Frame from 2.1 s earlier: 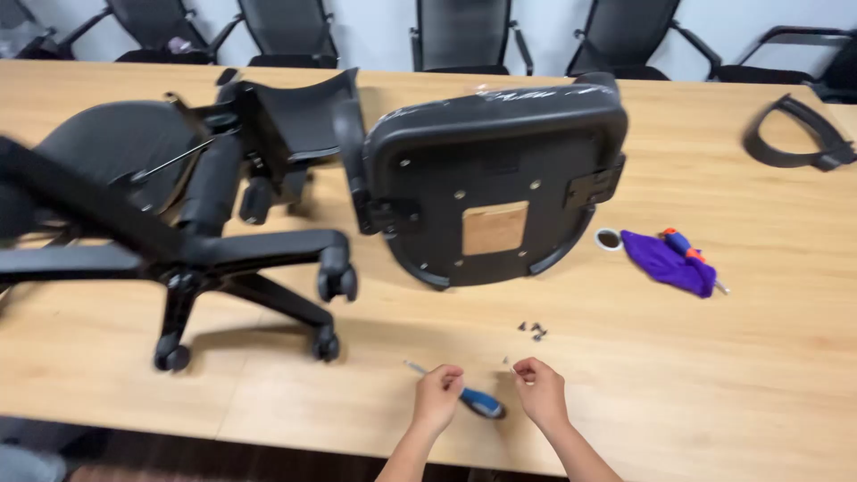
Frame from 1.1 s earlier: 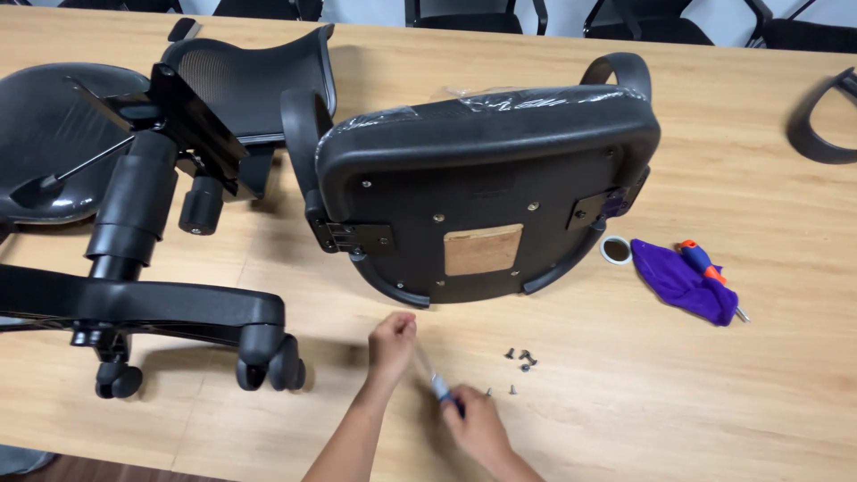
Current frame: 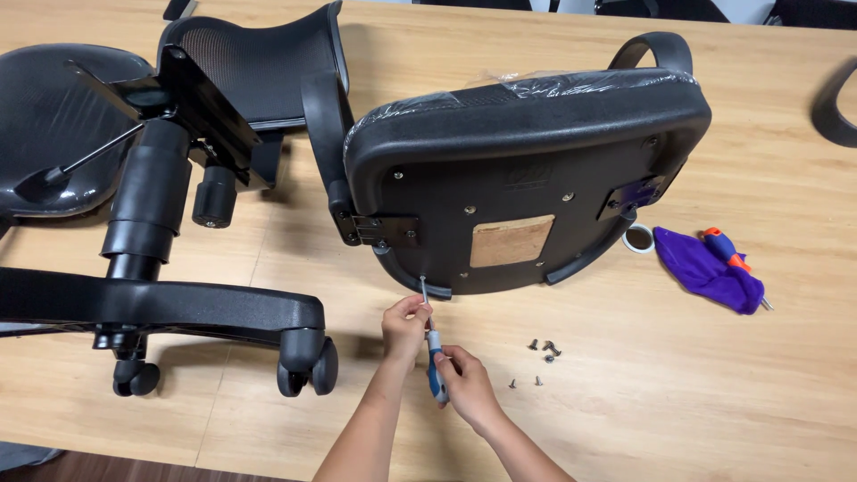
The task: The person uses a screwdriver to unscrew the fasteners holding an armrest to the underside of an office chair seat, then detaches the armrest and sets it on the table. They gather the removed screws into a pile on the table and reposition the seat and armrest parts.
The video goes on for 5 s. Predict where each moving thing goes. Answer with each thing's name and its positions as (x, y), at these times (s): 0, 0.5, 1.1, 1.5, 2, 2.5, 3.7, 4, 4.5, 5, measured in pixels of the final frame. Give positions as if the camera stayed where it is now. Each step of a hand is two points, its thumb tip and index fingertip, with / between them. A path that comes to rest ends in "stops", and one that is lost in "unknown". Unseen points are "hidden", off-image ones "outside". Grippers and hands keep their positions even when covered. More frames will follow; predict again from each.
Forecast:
left hand: (427, 306)/(425, 298) (424, 304)/(427, 298) (428, 302)/(427, 297) (432, 297)/(428, 296) (437, 300)/(426, 301) (426, 294)/(423, 295) (428, 293)/(432, 297) (432, 294)/(425, 291) (434, 290)/(430, 291) (424, 292)/(429, 289)
right hand: (437, 355)/(431, 355) (438, 372)/(429, 361) (448, 366)/(430, 362) (419, 371)/(428, 365) (411, 373)/(420, 372) (409, 378)/(416, 364) (440, 369)/(426, 347) (415, 366)/(422, 359) (415, 366)/(426, 363) (437, 362)/(424, 358)

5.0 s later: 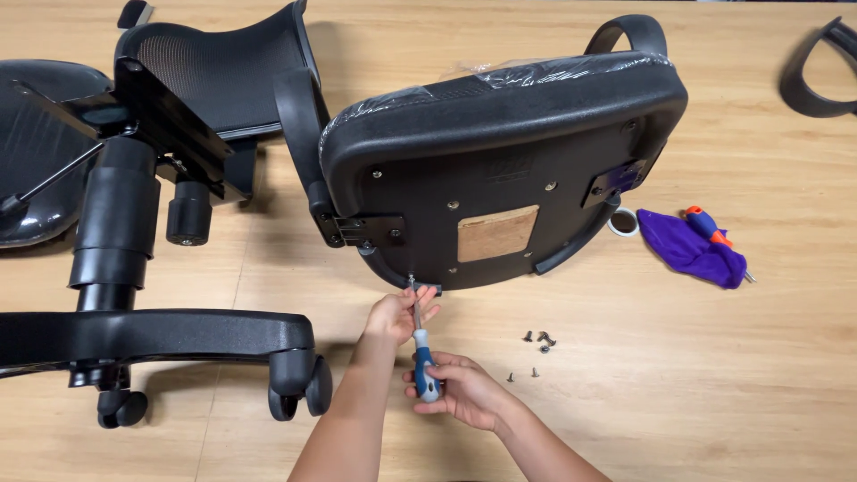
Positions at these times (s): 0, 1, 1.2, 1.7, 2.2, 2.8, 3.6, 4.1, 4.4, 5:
blue and gray screwdriver: (420, 343) (420, 347) (420, 351) (460, 395) (528, 401) (470, 371) (495, 378) (485, 373) (481, 372) (393, 267)
small silver screw: (411, 277) (410, 277) (409, 278) hidden hidden (523, 363) (523, 363) (523, 363) (523, 363) hidden
short black screw: (528, 336) (528, 336) (528, 336) (528, 336) (528, 336) (480, 330) (489, 340) (489, 340) (489, 340) hidden
left hand: (412, 293)/(416, 289) (408, 279)/(415, 284) (411, 281)/(415, 288) (429, 322)/(431, 320) (494, 346)/(501, 350) (465, 321)/(469, 327) (459, 303)/(430, 272) (466, 312)/(453, 285) (474, 313)/(470, 303) (379, 208)/(386, 202)
right hand: (430, 364)/(416, 361) (409, 387)/(418, 374) (411, 397)/(419, 379) (451, 442)/(455, 422) (508, 440)/(515, 426) (465, 415)/(469, 393) (487, 417)/(496, 398) (480, 414)/(486, 396) (471, 414)/(479, 395) (391, 321)/(385, 303)

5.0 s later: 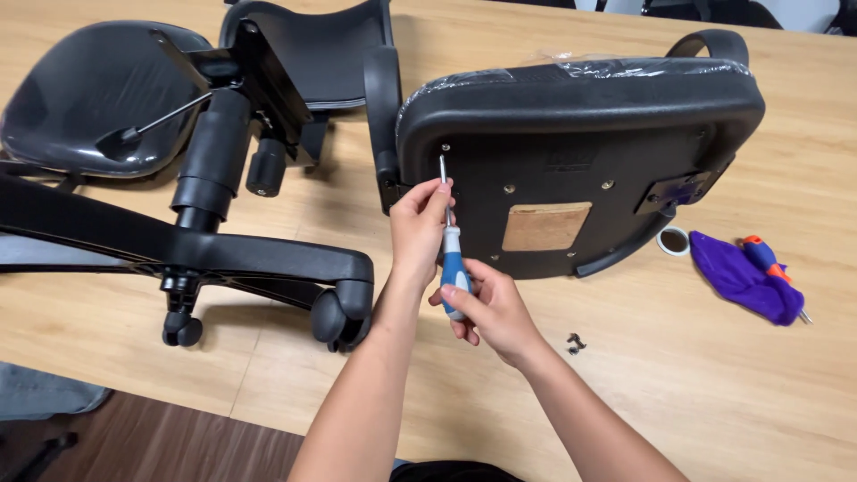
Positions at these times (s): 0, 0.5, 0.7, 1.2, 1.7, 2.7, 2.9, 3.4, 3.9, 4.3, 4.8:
blue and gray screwdriver: (451, 241) (453, 232) (453, 231) (453, 224) (459, 214) (543, 246) (547, 251) (536, 252) (537, 243) (521, 244) (540, 236)
black chair seat with armrests: (565, 163) (565, 163) (565, 163) (565, 163) (565, 163) (618, 165) stops
small silver screw: (445, 147) (445, 147) (445, 147) (445, 148) (439, 140) (510, 172) stops
left hand: (446, 185)/(452, 182) (446, 178)/(454, 173) (448, 176)/(458, 172) (450, 172)/(454, 169) (409, 164)/(394, 141) (495, 178)/(475, 124) (499, 180)/(478, 127) (505, 191)/(508, 213) (528, 190)/(525, 215) (520, 185)/(526, 208) (525, 181)/(535, 207)
right hand: (445, 286)/(439, 272) (445, 273)/(437, 269) (446, 273)/(439, 271) (469, 248)/(438, 250) (449, 250)/(471, 226) (553, 271)/(531, 253) (543, 291)/(561, 245) (529, 286)/(556, 261) (529, 283)/(558, 256) (499, 317)/(561, 261) (548, 291)/(545, 258)

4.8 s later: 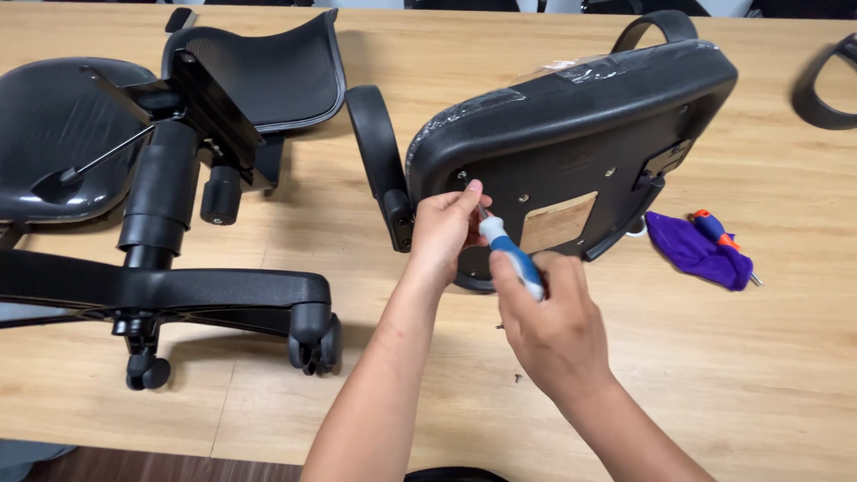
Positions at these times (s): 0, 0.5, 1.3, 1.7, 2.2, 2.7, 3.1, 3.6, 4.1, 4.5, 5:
right hand: (505, 286)/(496, 254) (490, 282)/(514, 251) (499, 292)/(485, 262) (487, 282)/(519, 250) (477, 304)/(513, 229) (509, 254)/(493, 283) (528, 273)/(479, 256) (514, 278)/(474, 265) (502, 280)/(468, 268) (496, 278)/(470, 272) (511, 282)/(483, 266)

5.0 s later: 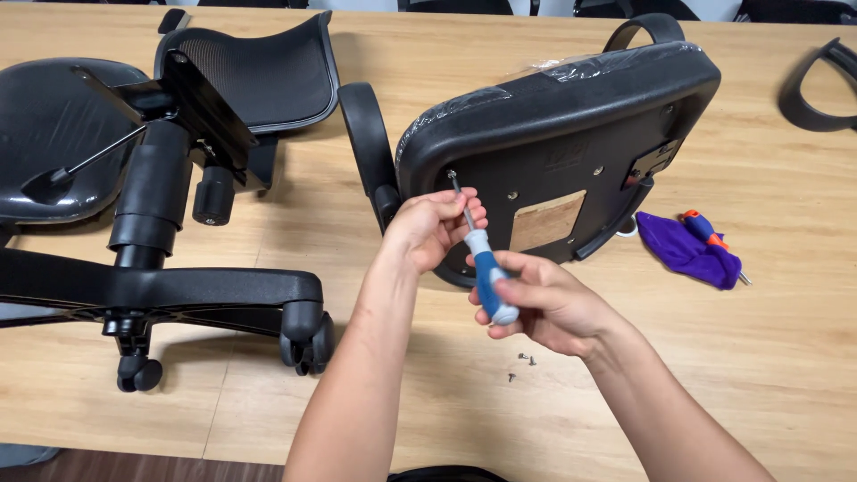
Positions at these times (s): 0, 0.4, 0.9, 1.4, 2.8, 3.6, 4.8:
blue and gray screwdriver: (478, 245) (473, 250) (480, 250) (478, 249) (451, 338) (474, 362) (697, 245)
small silver screw: (451, 174) (448, 173) (450, 173) (449, 173) (515, 301) hidden hidden
left hand: (460, 193)/(472, 192) (469, 201)/(470, 207) (474, 209)/(475, 209) (466, 194)/(460, 199) (458, 284)/(459, 284) (471, 314)/(474, 310) (678, 215)/(669, 212)
right hand: (497, 279)/(471, 263) (492, 266)/(458, 258) (468, 266)/(460, 269) (472, 262)/(475, 273) (514, 300)/(519, 308) (527, 337)/(526, 340) (727, 257)/(703, 259)

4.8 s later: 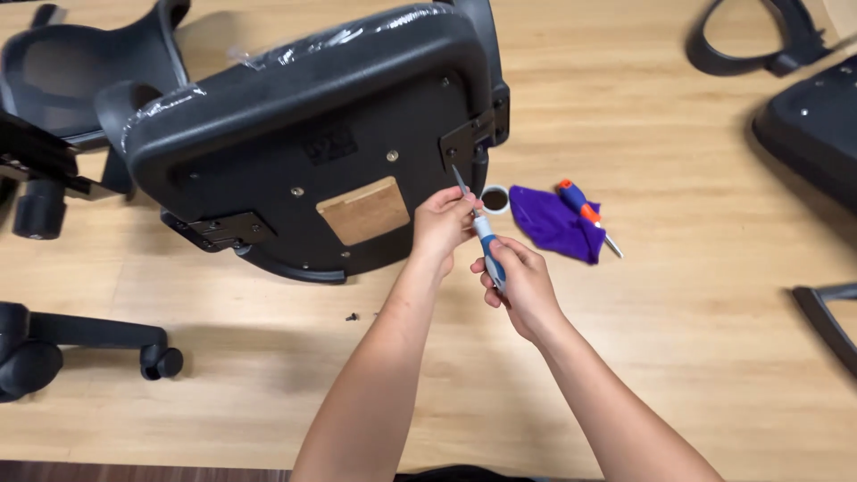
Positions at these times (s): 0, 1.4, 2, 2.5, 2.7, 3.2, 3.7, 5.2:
blue and gray screwdriver: (482, 228) (488, 203) (496, 206) (494, 212) (493, 210) (492, 209) (493, 203) (498, 203)
left hand: (470, 195)/(470, 192) (474, 174)/(471, 177) (473, 168)/(474, 177) (469, 181)/(468, 172) (469, 181)/(468, 170) (465, 180)/(467, 171) (465, 176)/(468, 170) (463, 169)/(469, 167)
right hand: (492, 242)/(479, 244) (514, 209)/(479, 213) (507, 230)/(507, 218) (520, 219)/(502, 216) (521, 216)/(502, 214) (523, 213)/(502, 215) (524, 207)/(501, 209) (490, 225)/(522, 187)

